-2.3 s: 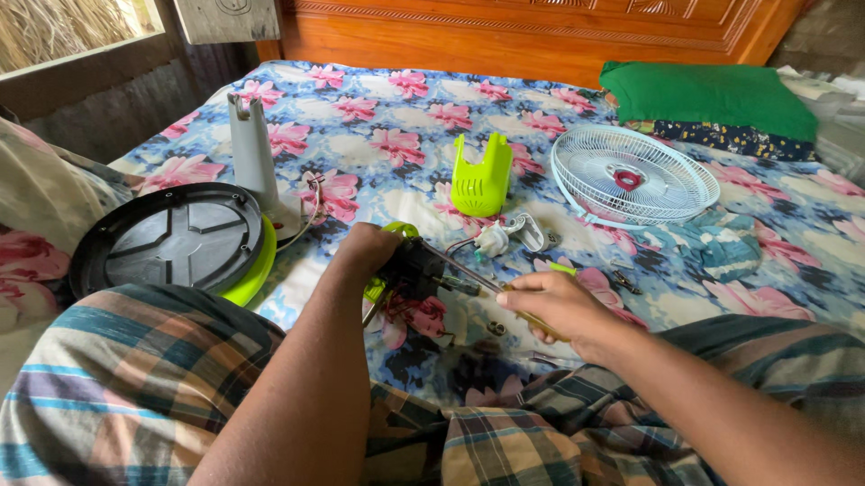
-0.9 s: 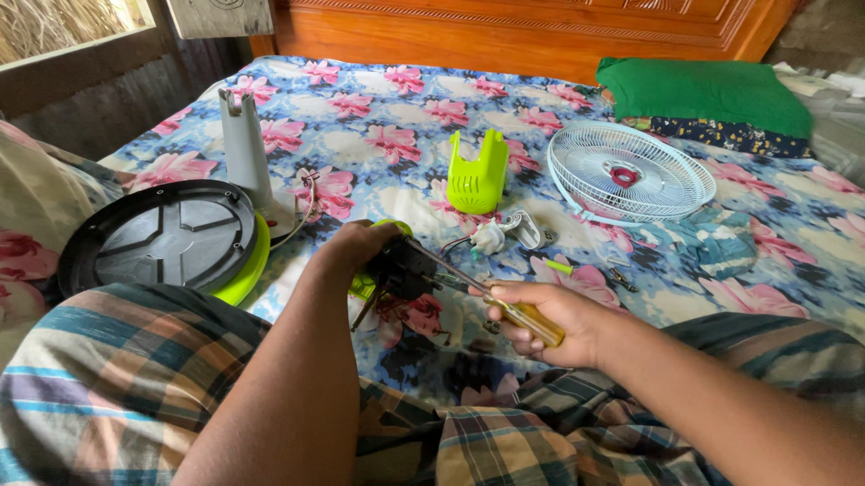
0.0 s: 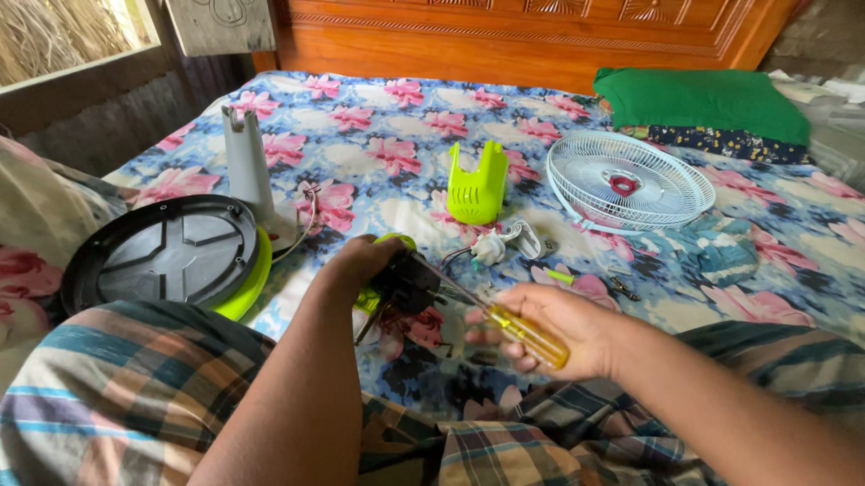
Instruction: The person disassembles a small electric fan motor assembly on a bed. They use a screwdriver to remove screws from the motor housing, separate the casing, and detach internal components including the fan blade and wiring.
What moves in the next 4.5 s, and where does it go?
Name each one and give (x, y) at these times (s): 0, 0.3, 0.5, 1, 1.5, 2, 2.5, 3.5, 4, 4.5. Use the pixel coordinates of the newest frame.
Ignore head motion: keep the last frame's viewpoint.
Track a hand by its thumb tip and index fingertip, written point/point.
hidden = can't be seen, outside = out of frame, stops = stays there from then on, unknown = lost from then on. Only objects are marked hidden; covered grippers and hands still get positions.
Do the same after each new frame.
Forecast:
yellow-handled screwdriver: (504, 320) (504, 321) (508, 306) (519, 322) (521, 326) (534, 295) (513, 284) (509, 306) (517, 302) (502, 303)
right hand: (497, 306)/(472, 315) (492, 324)/(476, 303) (496, 319)/(491, 298) (500, 308)/(476, 304) (502, 307)/(475, 312) (530, 272)/(513, 280) (527, 294)/(538, 314) (534, 303)/(506, 316) (543, 281)/(512, 303) (507, 319)/(499, 291)

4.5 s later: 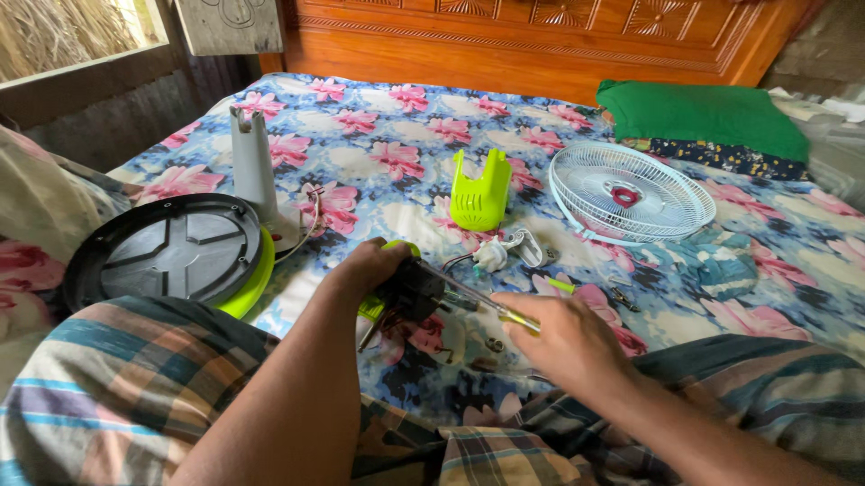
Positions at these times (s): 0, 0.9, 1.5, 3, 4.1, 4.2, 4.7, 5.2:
slim dark tester screwdriver: (458, 302) (447, 305) (465, 299) (475, 311) (467, 309) (469, 317) (485, 325) (496, 317)
left hand: (409, 250)/(392, 253) (405, 251)/(381, 260) (414, 256)/(390, 263) (418, 258)/(400, 261) (418, 260)/(398, 259) (417, 258)/(399, 256) (420, 263)/(399, 257) (428, 271)/(403, 269)
right hand: (511, 329)/(503, 301) (456, 305)/(451, 294) (473, 309)/(467, 317) (472, 304)/(454, 310) (468, 296)/(446, 309) (460, 301)/(442, 312) (470, 304)/(445, 311) (477, 293)/(453, 303)

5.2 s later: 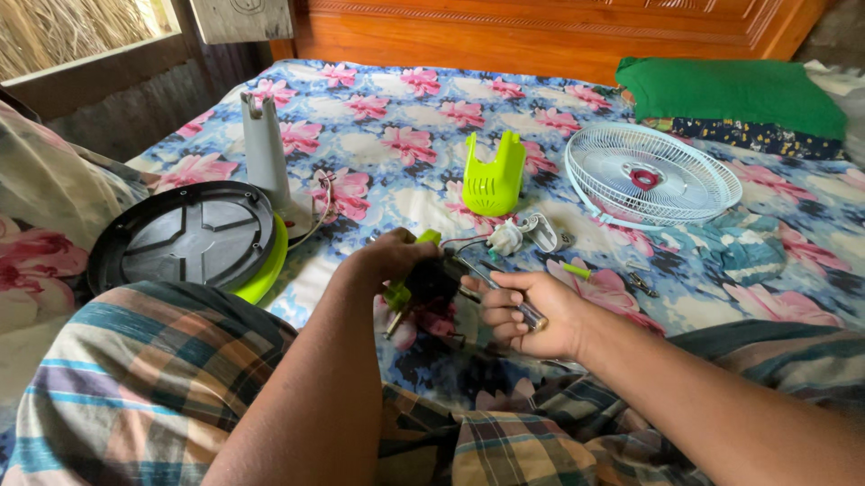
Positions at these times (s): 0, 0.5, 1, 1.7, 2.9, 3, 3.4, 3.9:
slim dark tester screwdriver: (511, 297) (494, 295) (491, 292) (485, 281) (503, 307) stops
left hand: (441, 251)/(417, 250) (442, 263)/(423, 249) (443, 267)/(427, 253) (442, 267)/(421, 255) (440, 265)/(420, 253) (439, 267)/(421, 252) stops

